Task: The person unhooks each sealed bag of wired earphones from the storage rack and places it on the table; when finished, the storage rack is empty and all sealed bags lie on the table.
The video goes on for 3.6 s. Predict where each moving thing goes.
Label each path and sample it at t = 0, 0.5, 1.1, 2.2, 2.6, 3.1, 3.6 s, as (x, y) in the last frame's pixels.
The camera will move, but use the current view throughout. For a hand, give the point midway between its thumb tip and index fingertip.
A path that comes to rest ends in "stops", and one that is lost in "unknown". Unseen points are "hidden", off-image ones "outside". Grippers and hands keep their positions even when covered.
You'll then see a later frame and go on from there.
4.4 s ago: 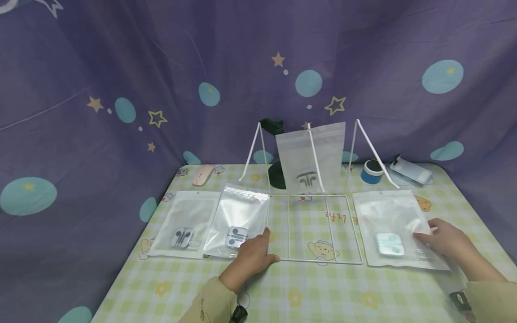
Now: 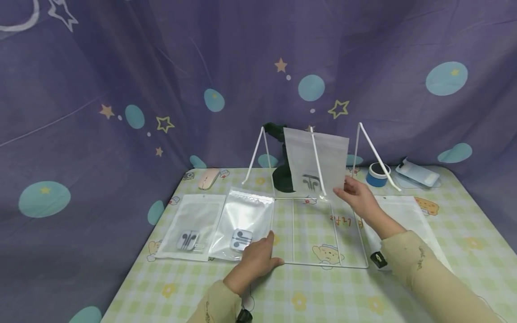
translucent sealed bag with black earphones: (316, 166) (315, 167) (320, 176) (326, 199) (328, 205) (335, 214) (341, 221)
right hand: (328, 184) (331, 195) (337, 197) (346, 215) (350, 223) (358, 229) (367, 239)

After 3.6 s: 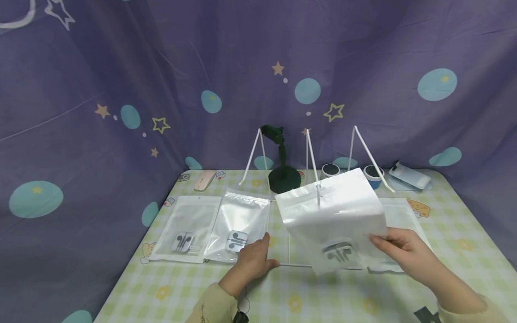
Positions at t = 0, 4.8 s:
translucent sealed bag with black earphones: (336, 222) (458, 241)

